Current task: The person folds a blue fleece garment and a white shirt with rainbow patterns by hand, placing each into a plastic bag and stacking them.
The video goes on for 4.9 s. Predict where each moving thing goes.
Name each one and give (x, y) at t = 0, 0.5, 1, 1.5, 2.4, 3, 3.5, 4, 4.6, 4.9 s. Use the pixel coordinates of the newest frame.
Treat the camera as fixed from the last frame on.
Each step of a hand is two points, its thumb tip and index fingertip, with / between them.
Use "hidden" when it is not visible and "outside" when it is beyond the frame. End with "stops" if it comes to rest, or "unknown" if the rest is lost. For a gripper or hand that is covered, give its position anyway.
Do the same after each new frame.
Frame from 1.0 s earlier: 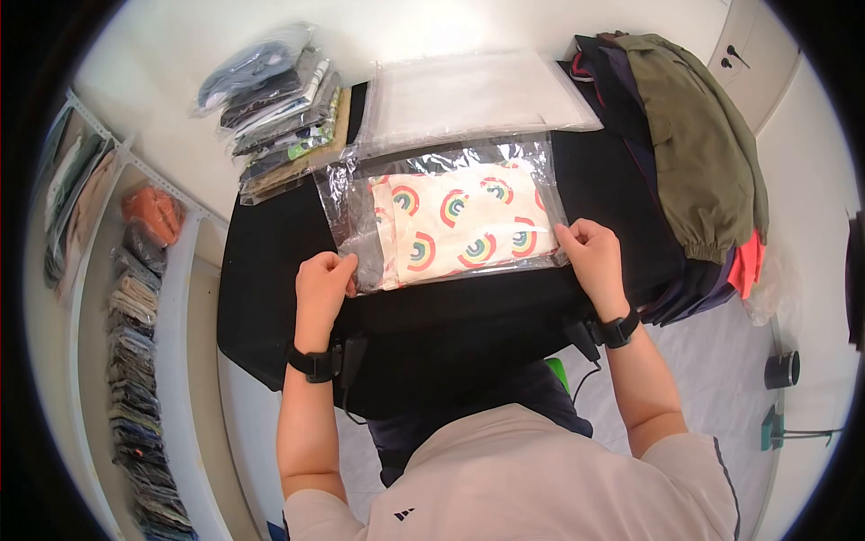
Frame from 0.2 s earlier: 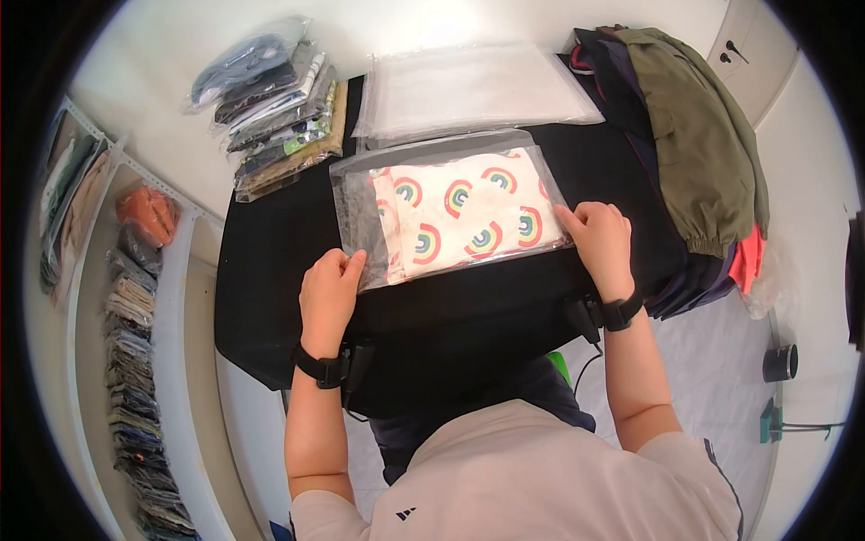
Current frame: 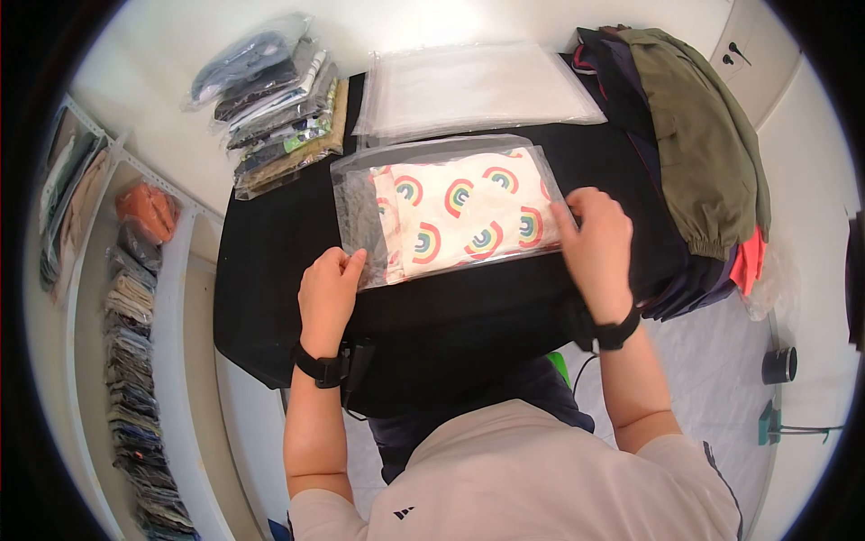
bagged white rainbow shirt: (453, 214) (453, 214) (453, 214) (452, 206) (452, 209) (454, 199) (452, 207) (407, 199) (436, 215) (434, 221)
left hand: (361, 252)/(344, 274) (438, 237)/(435, 192) (437, 252)/(439, 203) (438, 250)/(440, 206) (445, 240)/(453, 188) (409, 258)/(421, 222) (378, 245)/(377, 235) (227, 201)/(287, 179) (331, 225)/(342, 239) (330, 233)/(339, 244)
right hand: (552, 215)/(567, 209) (488, 242)/(485, 210) (500, 247)/(485, 209) (503, 242)/(486, 207) unknown

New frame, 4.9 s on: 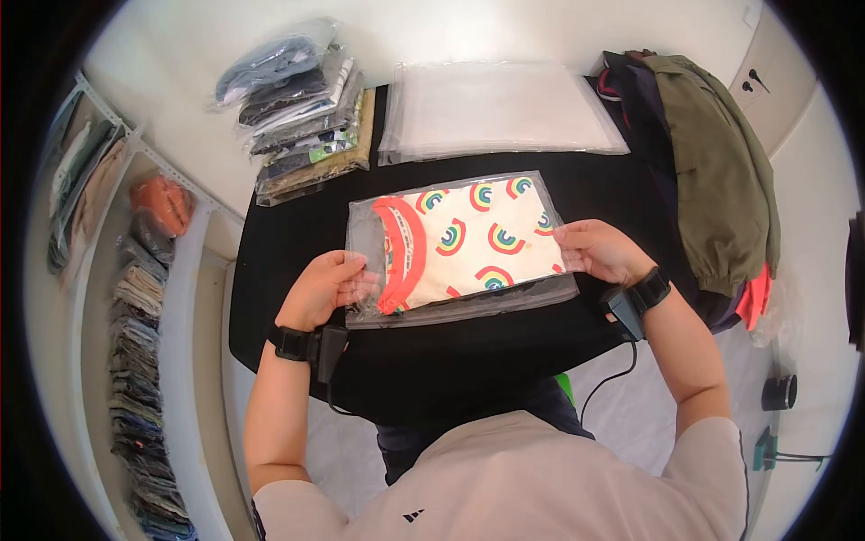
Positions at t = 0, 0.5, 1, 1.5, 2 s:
bagged white rainbow shirt: (459, 248) (461, 246) (461, 249) outside (281, 35)
left hand: (356, 253)/(364, 263) (353, 247)/(362, 261) (382, 271)/(406, 242) (153, 83)/(169, 48) (249, 56)/(248, 54)
right hand: (557, 232)/(546, 239) (559, 236)/(550, 239) (567, 235)/(549, 220) (549, 144)/(509, 147) (544, 160)/(518, 160)

